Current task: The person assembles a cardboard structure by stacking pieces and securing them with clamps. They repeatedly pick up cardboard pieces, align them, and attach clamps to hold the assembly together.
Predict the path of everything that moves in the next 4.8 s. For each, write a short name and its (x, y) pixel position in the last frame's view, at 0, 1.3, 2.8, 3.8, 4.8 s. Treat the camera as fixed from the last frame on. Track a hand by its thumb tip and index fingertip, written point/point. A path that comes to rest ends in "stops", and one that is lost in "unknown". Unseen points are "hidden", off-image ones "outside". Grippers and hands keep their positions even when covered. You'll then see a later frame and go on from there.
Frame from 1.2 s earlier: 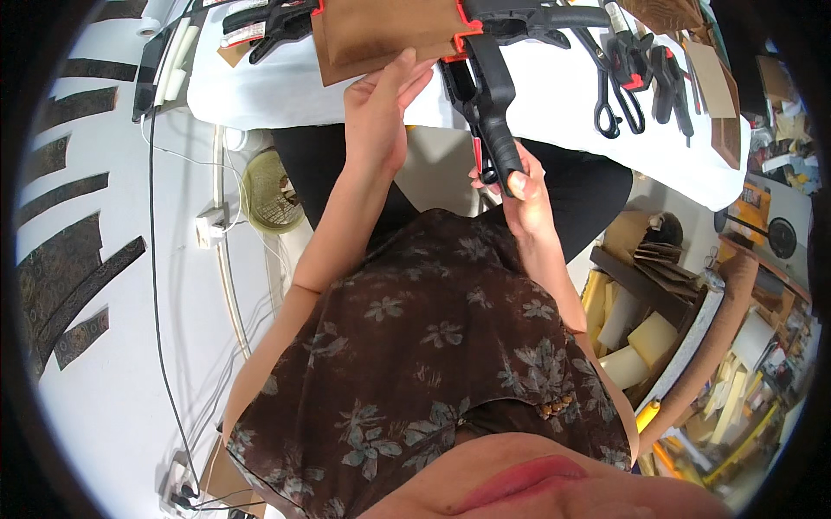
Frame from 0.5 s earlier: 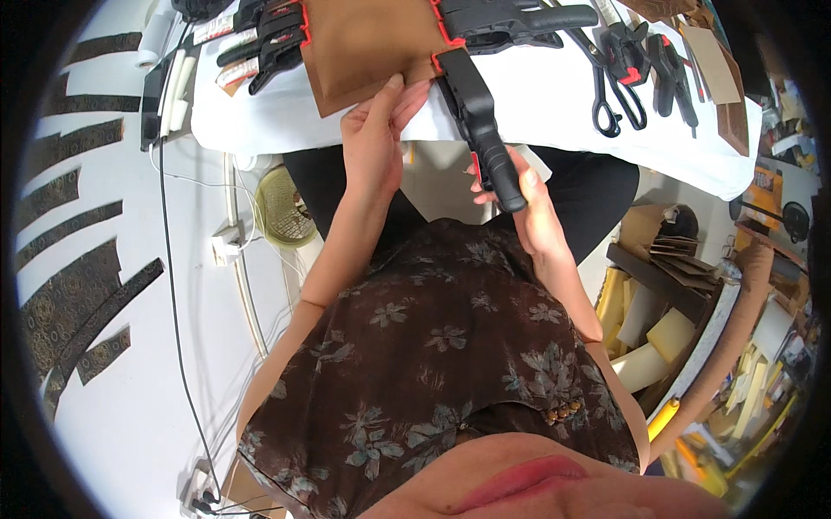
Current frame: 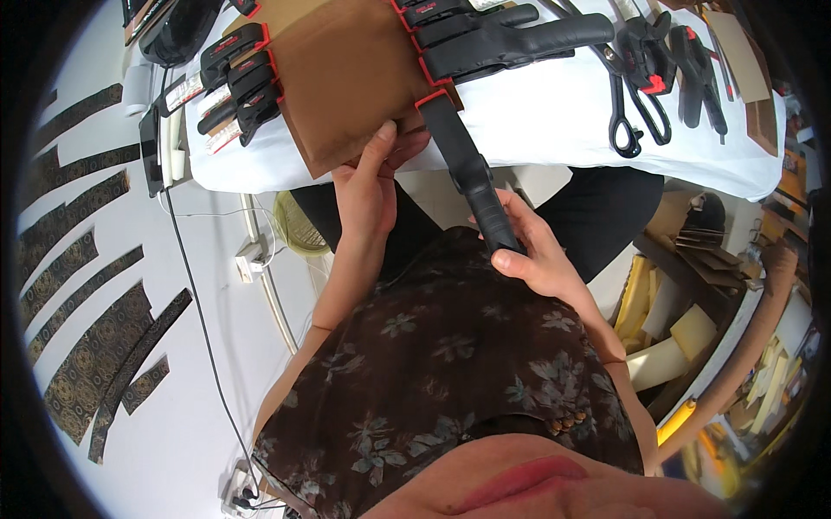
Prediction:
brown cardboard assembly with attached clamps: (345, 75) (350, 87) (343, 76) (352, 71) (352, 58)
black spring clamp with red jaws: (465, 166) (475, 183) (732, 126) stops
black spring clamp with red jaws: (645, 54) (645, 54) (645, 54) hidden (655, 37)
left hand: (387, 130)/(388, 109) (428, 104)/(418, 91) (406, 100)/(396, 82) (406, 96)/(391, 79) (370, 115)/(387, 104)
right hand: (489, 259)/(484, 194) (526, 254)/(499, 218) (532, 106)/(545, 82) (569, 25)/(594, 6) (660, 65)/(666, 50)

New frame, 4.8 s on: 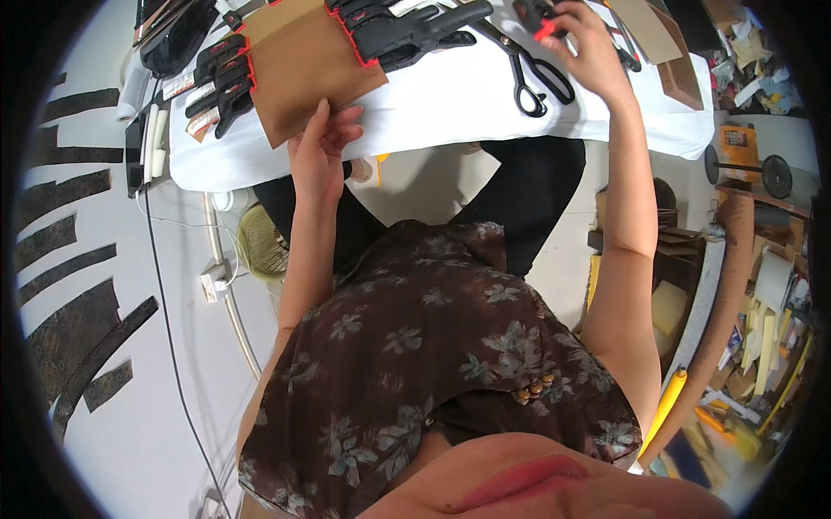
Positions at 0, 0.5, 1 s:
brown cardboard assembly with attached clamps: (306, 65) (297, 45) (318, 62)
black spring clamp with red jaws: (536, 16) (533, 169) (494, 225)
left hand: (319, 107)/(332, 101) (288, 86)/(303, 79) (332, 97)/(350, 95)
right hand: (547, 37)/(551, 24) (574, 177)/(516, 119) (476, 297)/(478, 198)

